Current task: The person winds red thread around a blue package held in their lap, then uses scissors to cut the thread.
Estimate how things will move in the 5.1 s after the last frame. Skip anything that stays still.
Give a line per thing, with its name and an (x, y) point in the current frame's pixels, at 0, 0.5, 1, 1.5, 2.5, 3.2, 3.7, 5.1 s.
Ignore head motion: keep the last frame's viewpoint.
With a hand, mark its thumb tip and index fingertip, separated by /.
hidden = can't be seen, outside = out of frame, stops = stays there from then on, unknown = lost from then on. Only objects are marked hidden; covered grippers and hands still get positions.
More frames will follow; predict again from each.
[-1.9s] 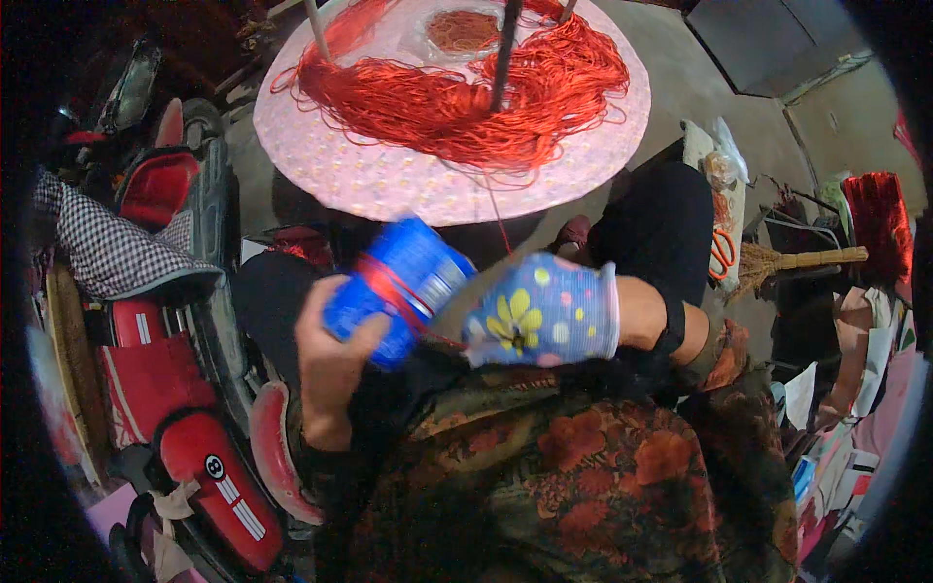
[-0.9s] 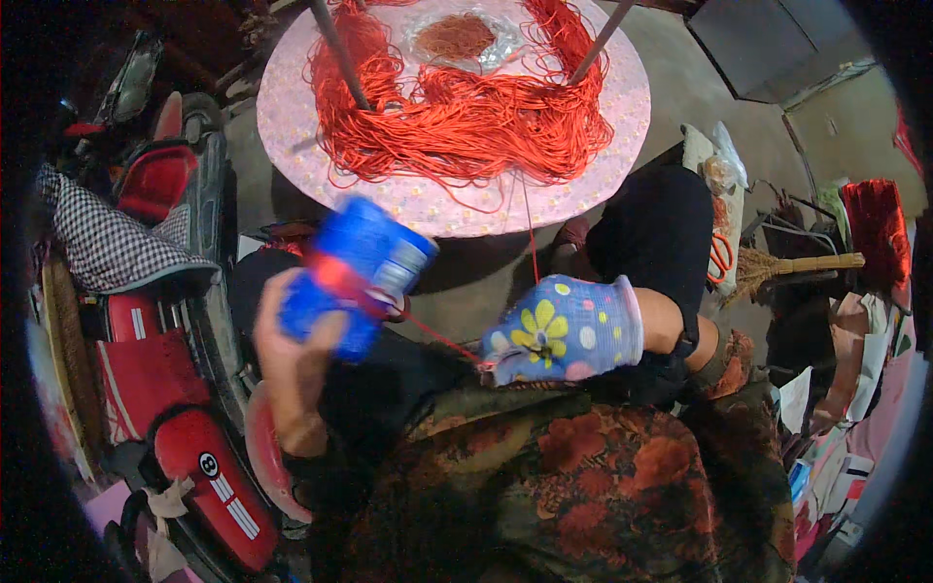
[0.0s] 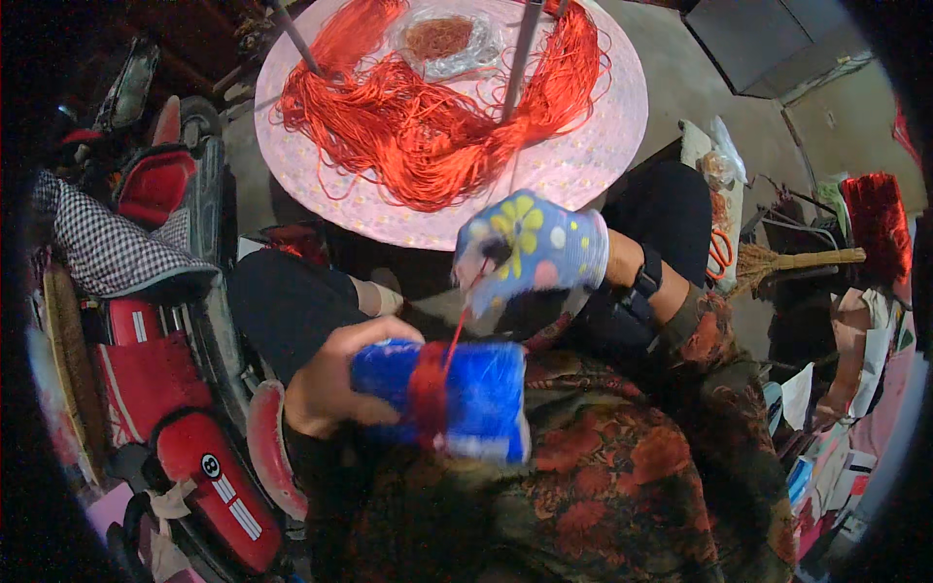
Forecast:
blue plastic package: (442, 398) (383, 255) (317, 260) (347, 285) (414, 384) (368, 265) (266, 289) (352, 250)
skein of red thread: (437, 146) (461, 139) (448, 148) (456, 120) (463, 102) (461, 130) (461, 138) (458, 143)
left hand: (403, 425)/(418, 348) (374, 284)/(357, 255) (264, 299)/(281, 262) (304, 315)/(325, 266) (375, 371)/(370, 296) (338, 292)/(328, 254) (271, 331)/(287, 278) (309, 284)/(321, 249)
right hand: (473, 294)/(472, 283) (478, 315)/(481, 305) (503, 301)/(499, 297) (489, 310)/(482, 308) (475, 277)/(474, 274) (496, 336)/(489, 324) (500, 292)/(496, 294) (510, 305)/(501, 298)

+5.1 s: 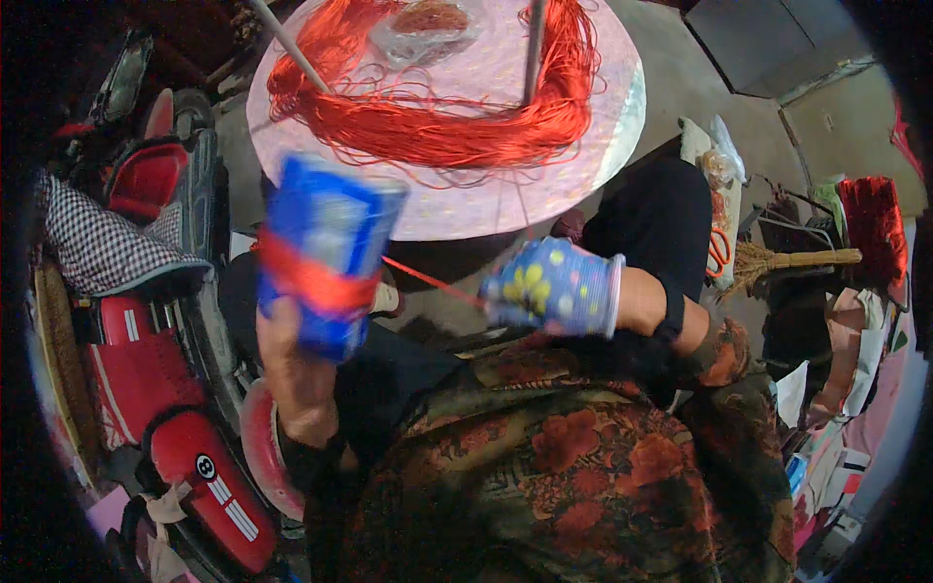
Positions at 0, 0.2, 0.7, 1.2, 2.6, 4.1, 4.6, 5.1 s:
blue plastic package: (327, 255) (445, 346) (358, 246) (356, 250) (439, 392) (454, 356) (411, 287) (340, 256)
skein of red thread: (445, 134) (441, 144) (453, 118) (442, 122) (461, 127) (438, 148) (435, 115) (448, 102)
left hand: (278, 295)/(294, 253) (425, 360)/(410, 305) (340, 275)/(317, 243) (327, 278)/(313, 247) (401, 403)/(407, 318) (432, 372)/(426, 325) (395, 316)/(370, 270) (313, 297)/(295, 251)
right hand: (502, 313)/(492, 304) (486, 331)/(478, 313) (497, 350)/(499, 334) (500, 341)/(495, 332) (479, 257)/(476, 257) (466, 325)/(472, 301) (495, 353)/(483, 333) (506, 354)/(507, 344)

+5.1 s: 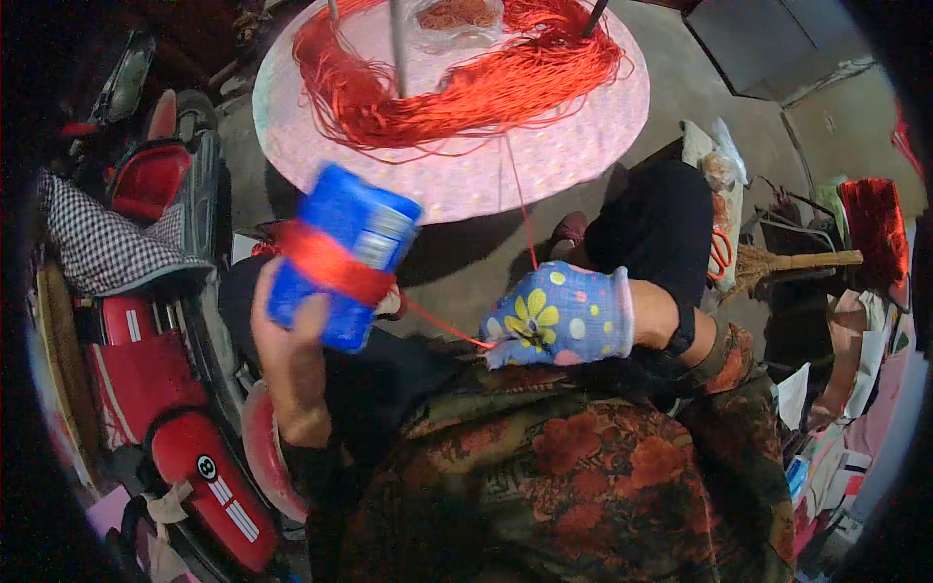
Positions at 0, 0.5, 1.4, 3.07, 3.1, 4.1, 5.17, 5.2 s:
blue plastic package: (344, 257) (313, 258) (446, 379) (430, 419) (385, 384) (499, 298) (474, 271) (482, 299)
skein of red thread: (452, 105) (461, 104) (475, 127) (508, 127) (504, 127) (513, 112) (518, 109) (522, 113)
left hand: (317, 297)/(299, 252) (290, 291)/(297, 254) (405, 377)/(412, 306) (394, 355)/(419, 278) (367, 340)/(394, 263) (487, 316)/(470, 268) (466, 307)/(441, 258) (482, 321)/(459, 269)
right hand: (507, 356)/(508, 345) (499, 340)/(495, 340) (499, 288)/(500, 286) (547, 226)/(538, 220) (548, 228)/(538, 225) (550, 283)/(541, 271) (550, 308)/(544, 300) (550, 296)/(543, 287)

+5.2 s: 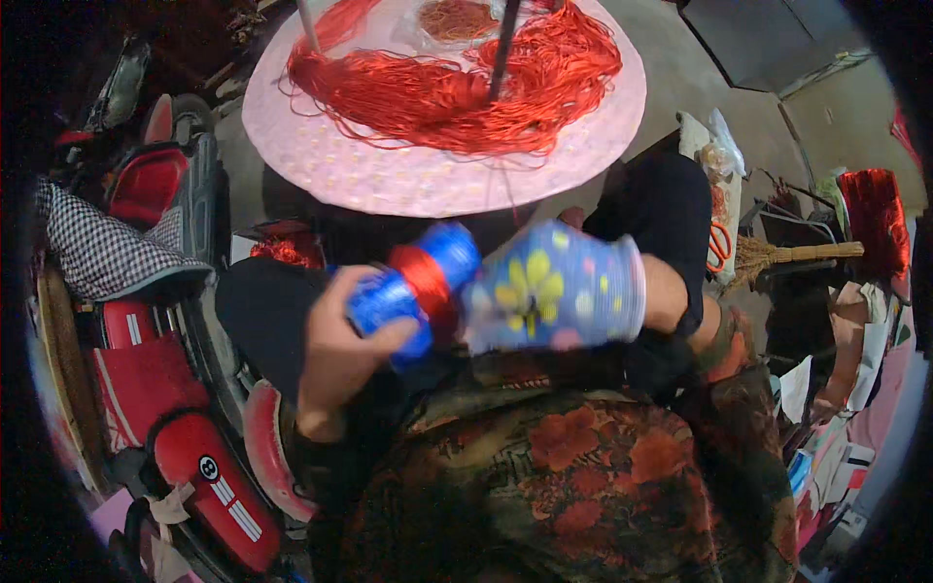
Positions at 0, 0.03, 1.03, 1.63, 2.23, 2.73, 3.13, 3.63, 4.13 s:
blue plastic package: (415, 291) (426, 321) (332, 256) (358, 251) (340, 250) (278, 385) (459, 343) (423, 314) (426, 298)
skein of red thread: (452, 109) (453, 114) (446, 140) (450, 140) (435, 146) (416, 131) (433, 128) (433, 119) (444, 140)
left hand: (403, 333)/(383, 278) (424, 346)/(404, 288) (314, 292)/(315, 255) (331, 279)/(335, 246) (304, 286)/(308, 253) (267, 374)/(307, 325) (430, 366)/(430, 304) (420, 338)/(402, 291) (422, 321)/(404, 279)
right hand: (494, 335)/(489, 324) (489, 323)/(485, 311) (502, 338)/(498, 324) (488, 322)/(483, 306) (501, 309)/(488, 299) (495, 262)/(492, 265) (470, 262)/(466, 251) (486, 318)/(479, 300) (496, 329)/(481, 316)

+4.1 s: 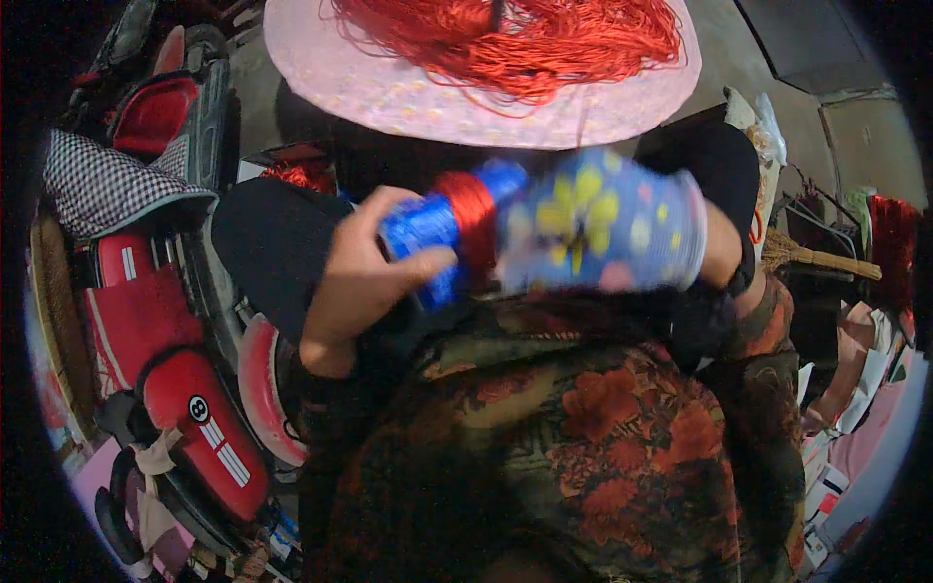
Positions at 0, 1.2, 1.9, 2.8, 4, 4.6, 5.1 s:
blue plastic package: (452, 230) (473, 280) (468, 288) (414, 187) (448, 234) (426, 182) (439, 367)
skein of red thread: (503, 51) (472, 72) (485, 64) (468, 41) (507, 54) (494, 63) (480, 72)
left hand: (445, 255)/(427, 207) (454, 296)/(439, 238) (410, 308)/(431, 210) (404, 220)/(376, 176) (447, 256)/(427, 209) (404, 203)/(392, 181) (345, 312)/(426, 265)
right hand: (540, 270)/(522, 254) (511, 224)/(509, 209) (527, 181)/(513, 174) (513, 285)/(525, 272) (519, 262)/(534, 237) (520, 247)/(524, 228) (508, 166)/(512, 170)

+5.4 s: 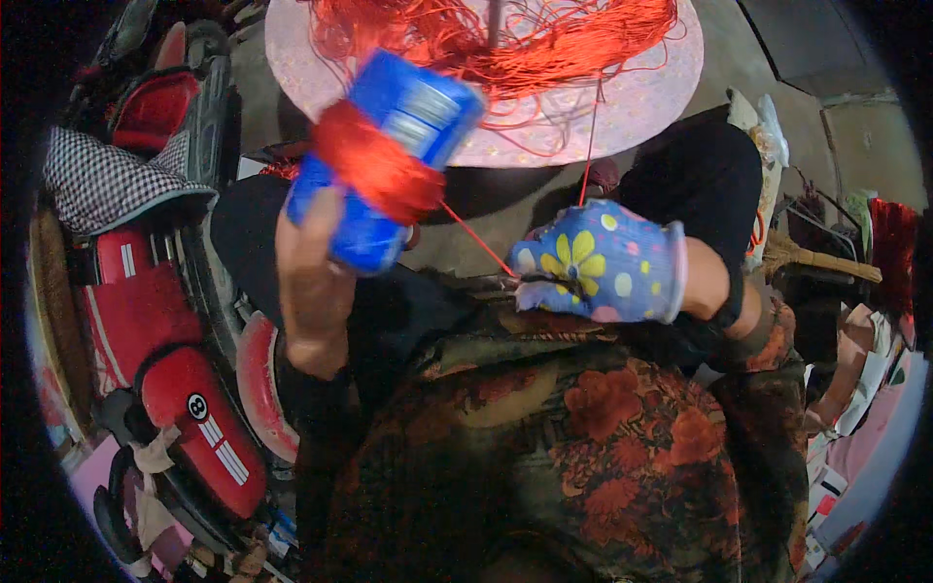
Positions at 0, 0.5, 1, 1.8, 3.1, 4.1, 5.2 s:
blue plastic package: (385, 160) (409, 296) (406, 177) (192, 253) (443, 238) (442, 250) (441, 222)
skein of red thread: (510, 61) (494, 51) (494, 60) (474, 32) (506, 15) (498, 42) (484, 54)
left hand: (333, 192)/(342, 152) (347, 350)/(434, 268) (375, 207)/(361, 173) (205, 266)/(253, 190) (412, 270)/(405, 198) (431, 273)/(410, 224) (433, 250)/(408, 207)
right hand: (528, 292)/(525, 269) (548, 153)/(538, 158) (523, 279)/(536, 245) (519, 225)/(518, 235) (547, 230)/(519, 220) (515, 258)/(517, 232) (526, 274)/(533, 248)

